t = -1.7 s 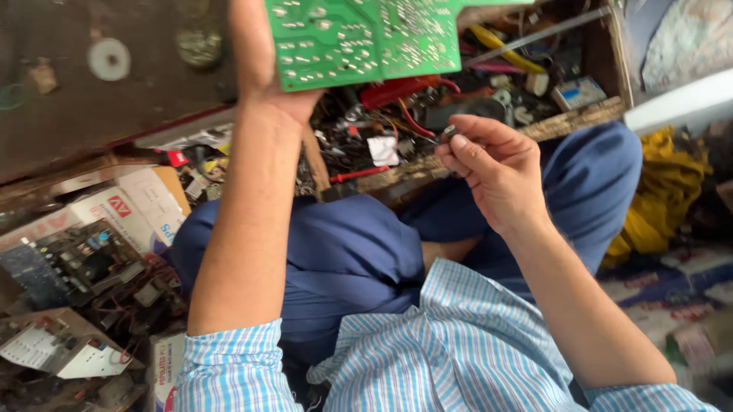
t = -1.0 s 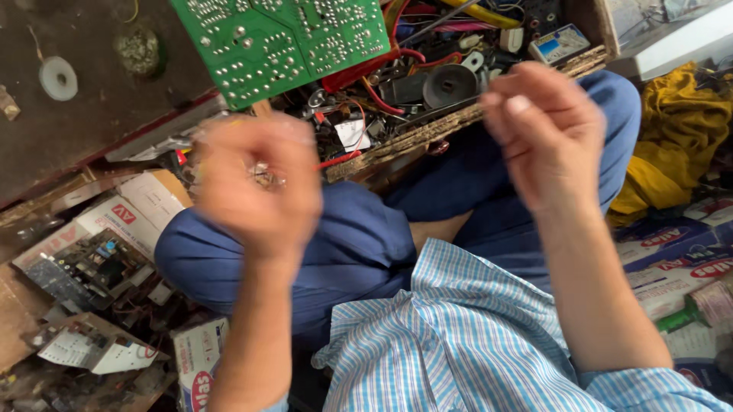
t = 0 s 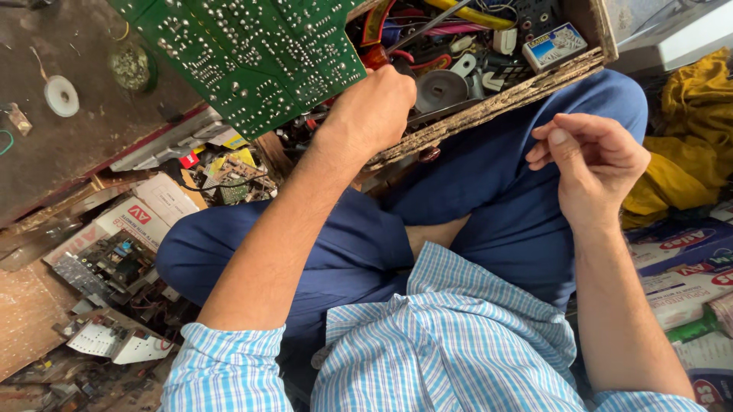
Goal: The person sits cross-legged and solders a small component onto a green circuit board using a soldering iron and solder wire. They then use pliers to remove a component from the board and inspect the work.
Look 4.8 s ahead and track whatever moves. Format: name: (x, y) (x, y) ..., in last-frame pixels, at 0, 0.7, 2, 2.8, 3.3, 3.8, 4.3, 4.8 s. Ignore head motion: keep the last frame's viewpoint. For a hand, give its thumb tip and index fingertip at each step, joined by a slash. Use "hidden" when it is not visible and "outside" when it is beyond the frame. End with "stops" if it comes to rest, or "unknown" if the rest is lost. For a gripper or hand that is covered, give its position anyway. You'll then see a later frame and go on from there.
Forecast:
left hand: (387, 106)/(392, 105) (400, 103)/(407, 100) (372, 144)/(379, 126) (368, 143)/(379, 129) (367, 144)/(379, 132) (373, 147)/(387, 137) (371, 150)/(378, 135) (399, 283)/(407, 256)
right hand: (558, 129)/(559, 125) (562, 117)/(566, 111) (397, 155)/(389, 160) (399, 156)/(384, 158) (394, 171)/(383, 159) (407, 150)/(385, 169) (413, 149)/(385, 167) (429, 152)/(411, 165)

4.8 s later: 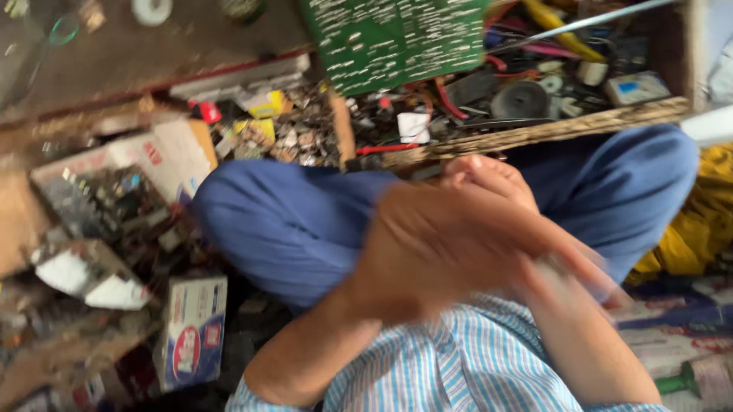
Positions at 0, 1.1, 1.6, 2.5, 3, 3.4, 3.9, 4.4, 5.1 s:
green circuit board: (395, 32) (395, 32) (395, 32) (395, 32) (395, 32) outside outside outside (457, 1)
wooden tool drawer: (510, 78) (510, 78) (510, 78) (506, 84) (516, 56) stops
left hand: (507, 252)/(525, 227) outside/(428, 393) (127, 3)/(120, 20) outside (309, 30)/(310, 30) (330, 52)/(323, 45) (339, 87)/(326, 77) (341, 95)/(329, 83) (336, 110)/(325, 91)
right hand: (480, 161)/(458, 169) (465, 154)/(448, 170) (487, 174)/(471, 186) (492, 149)/(518, 150) (568, 81)/(594, 65) (549, 42)/(565, 16) (477, 105)/(538, 56) (459, 116)/(525, 53) (457, 123)/(522, 58)

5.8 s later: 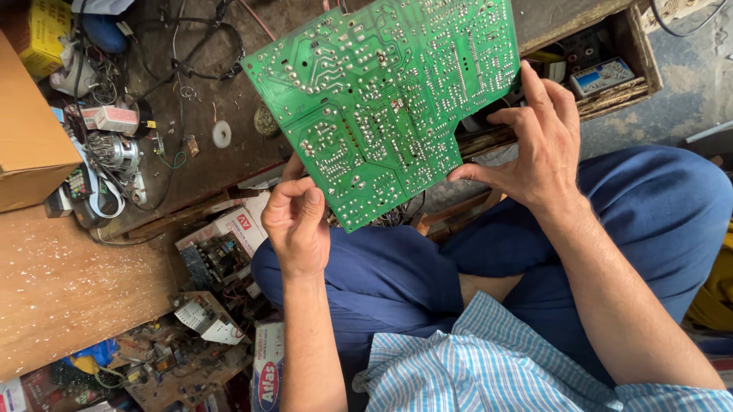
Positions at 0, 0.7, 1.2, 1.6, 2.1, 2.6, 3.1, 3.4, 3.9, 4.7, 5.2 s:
green circuit board: (387, 109) (387, 106) (387, 106) (387, 106) (388, 107) (388, 107) (388, 107) (391, 107) (383, 99) (382, 86) (388, 87)
left hand: (318, 191)/(317, 184) (315, 195)/(307, 186) (315, 197)/(305, 189) (318, 195)/(306, 185) (318, 196)/(306, 185) (316, 195)/(305, 186) (314, 196)/(304, 186) (315, 199)/(301, 185) (306, 193)/(311, 136) (328, 162)/(347, 106) (331, 161)/(351, 108)
right hand: (451, 178)/(499, 114) (449, 179)/(497, 117) (447, 181)/(497, 119) (445, 178)/(497, 116) (447, 177)/(495, 115) (446, 179)/(496, 116) (444, 181)/(495, 116) (445, 182)/(496, 116) (453, 177)/(503, 115) (475, 152)/(523, 96) (485, 147)/(527, 106)

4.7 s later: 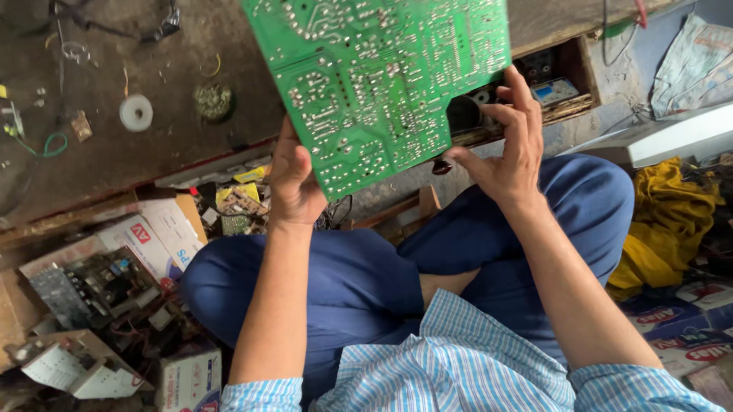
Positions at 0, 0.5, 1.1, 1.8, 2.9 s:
green circuit board: (384, 71) (389, 74) (384, 75) (398, 77) (389, 75)
left hand: (300, 154)/(312, 95) (301, 154)/(314, 98) (260, 133)/(320, 101) (298, 77)/(334, 57) (296, 94)/(341, 84)
right hand: (441, 153)/(486, 103) (448, 149)/(484, 114) (445, 148)/(477, 117) (449, 205)/(462, 177) (506, 100)/(515, 80)

